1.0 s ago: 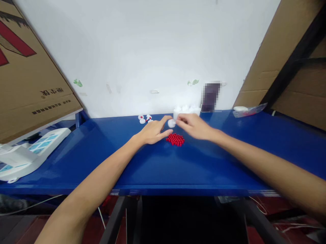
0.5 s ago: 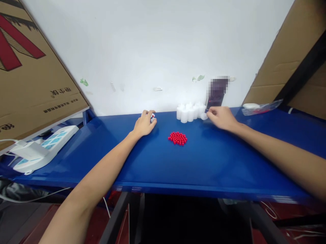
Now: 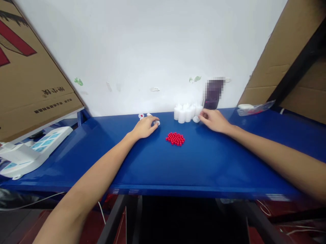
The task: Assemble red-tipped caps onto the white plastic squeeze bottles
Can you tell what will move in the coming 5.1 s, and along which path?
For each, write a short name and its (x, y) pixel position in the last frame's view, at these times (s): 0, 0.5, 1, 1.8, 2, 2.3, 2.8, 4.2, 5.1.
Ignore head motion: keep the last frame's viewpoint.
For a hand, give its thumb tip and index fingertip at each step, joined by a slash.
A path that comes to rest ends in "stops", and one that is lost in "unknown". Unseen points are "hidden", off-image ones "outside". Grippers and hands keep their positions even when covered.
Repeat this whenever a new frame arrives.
white nozzle cap: (158, 123) (161, 123) (183, 124) (186, 127) (189, 129) (196, 134) (201, 110) hidden hidden
left hand: (158, 123)/(160, 121) (159, 121)/(162, 121) (177, 126)/(180, 125) (182, 131)/(179, 129) (182, 132)/(178, 132) (187, 138)/(180, 141) (160, 123)/(154, 130) (164, 137)/(165, 136) (159, 135)/(160, 132)
right hand: (199, 117)/(202, 120) (197, 119)/(206, 122) (181, 131)/(178, 121) (181, 130)/(181, 130) (183, 133)/(184, 132) (193, 139)/(194, 138) (201, 111)/(201, 112) (199, 114)/(197, 114) (195, 120)/(192, 120)

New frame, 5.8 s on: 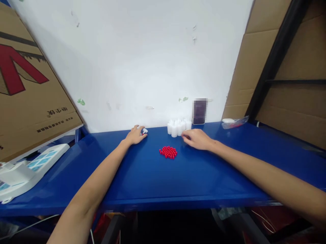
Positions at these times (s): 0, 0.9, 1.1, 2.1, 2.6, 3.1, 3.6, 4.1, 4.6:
white nozzle cap: (186, 134) (186, 133) (184, 133) (175, 135) (175, 138) (179, 135) (191, 125) (189, 126) hidden
white nozzle cap: (145, 131) (150, 136) (151, 134) hidden hidden hidden hidden hidden hidden
left hand: (146, 135)/(144, 127) (150, 138)/(152, 135) (149, 137)/(153, 133) (170, 139)/(171, 134) (170, 141)/(169, 142) (169, 138)/(165, 144) (157, 140)/(147, 145) (155, 148)/(150, 150) (155, 152)/(151, 152)
right hand: (184, 138)/(183, 140) (190, 137)/(192, 139) (183, 144)/(183, 146) (174, 139)/(174, 133) (174, 142)/(174, 136) (181, 139)/(179, 139) (190, 125)/(190, 123) (188, 127)/(186, 127) (190, 127)/(189, 128)

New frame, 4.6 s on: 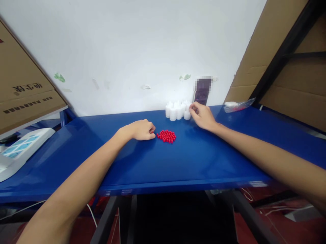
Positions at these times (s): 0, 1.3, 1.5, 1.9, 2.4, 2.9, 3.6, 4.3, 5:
white nozzle cap: hidden hidden hidden (171, 130) (177, 126) (181, 128) (180, 126) (190, 109) (191, 106)
small red tip: hidden hidden hidden hidden (170, 120) (173, 127) (175, 126) hidden hidden
left hand: (151, 136)/(147, 136) (164, 123)/(166, 123) (171, 118)/(174, 120) (170, 114)/(174, 118) (169, 122)/(171, 117) (173, 129)/(170, 129) (174, 128)/(168, 134) (155, 128)/(145, 135) (152, 136)/(147, 138)
right hand: (191, 110)/(189, 111) (179, 125)/(177, 125) (172, 137)/(169, 132) (175, 130)/(170, 128) (180, 125)/(175, 124) (182, 126)/(177, 128) (180, 128)/(172, 128) (188, 110)/(188, 108) (191, 106)/(187, 109)

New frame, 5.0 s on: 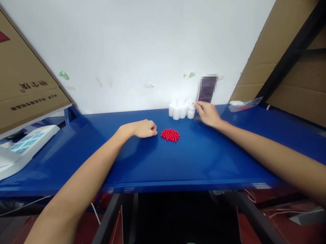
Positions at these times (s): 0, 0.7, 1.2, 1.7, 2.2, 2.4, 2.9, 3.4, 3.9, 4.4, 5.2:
white nozzle cap: hidden hidden hidden (176, 116) (179, 119) (181, 118) (182, 122) (184, 123) (203, 105) (203, 103) (193, 103)
left hand: (155, 134)/(150, 137) (157, 137)/(155, 137) (158, 123)/(154, 127) (174, 112)/(180, 107) (173, 116)/(178, 105) (171, 122)/(174, 121) (175, 126)/(173, 128) (179, 125)/(177, 131) (164, 117)/(154, 122) (153, 128)/(147, 131) (156, 133)/(152, 133)
right hand: (195, 105)/(191, 107) (195, 108)/(192, 109) (190, 116)/(190, 117) (176, 127)/(173, 115) (177, 126)/(175, 117) (179, 125)/(177, 116) (179, 127)/(178, 121) (184, 127)/(180, 126) (199, 109)/(197, 104) (197, 103)/(197, 102) (195, 102)/(192, 106)

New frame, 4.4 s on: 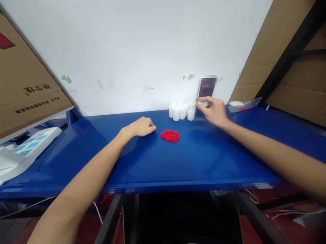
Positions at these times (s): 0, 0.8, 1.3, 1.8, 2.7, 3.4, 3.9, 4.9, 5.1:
white nozzle cap: (202, 104) (193, 104) hidden hidden hidden hidden hidden hidden hidden
white plastic squeeze bottle: (191, 114) (191, 114) (191, 114) (191, 114) (191, 114) (191, 114) (191, 114) (188, 117) (187, 121)
left hand: (154, 129)/(148, 132) (156, 134)/(153, 134) (157, 134)/(155, 134) (156, 135)/(156, 135) (159, 135)/(158, 136) (158, 135)/(159, 135) (158, 135)/(158, 135) (161, 134)/(160, 135) (161, 134)/(159, 134)
right hand: (197, 105)/(197, 103) (195, 103)/(192, 107) (195, 105)/(190, 105) (194, 106)/(191, 107) (195, 102)/(196, 110) (193, 103)/(195, 111) (192, 104)/(195, 112) (190, 112)/(189, 112) (186, 114)/(190, 116)

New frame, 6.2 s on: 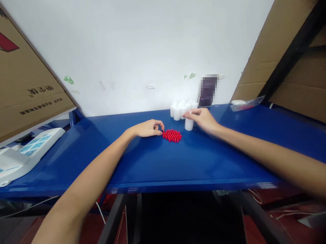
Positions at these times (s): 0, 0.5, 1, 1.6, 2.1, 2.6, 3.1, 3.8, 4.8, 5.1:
left hand: (163, 135)/(162, 132) (163, 136)/(163, 133) (163, 135)/(162, 133) (164, 131)/(161, 133) (164, 131)/(161, 131) (167, 130)/(163, 130) (170, 129)/(164, 132) (179, 123)/(174, 124) (181, 126)/(179, 127) (183, 129)/(181, 127)
right hand: (185, 115)/(183, 117) (182, 121)/(182, 120) (183, 123)/(181, 126) (182, 121)/(187, 126) (182, 121)/(183, 124) (185, 122)/(184, 127) (185, 119)/(186, 124) (180, 120)/(183, 130) (179, 125)/(186, 132) (182, 128)/(186, 133)

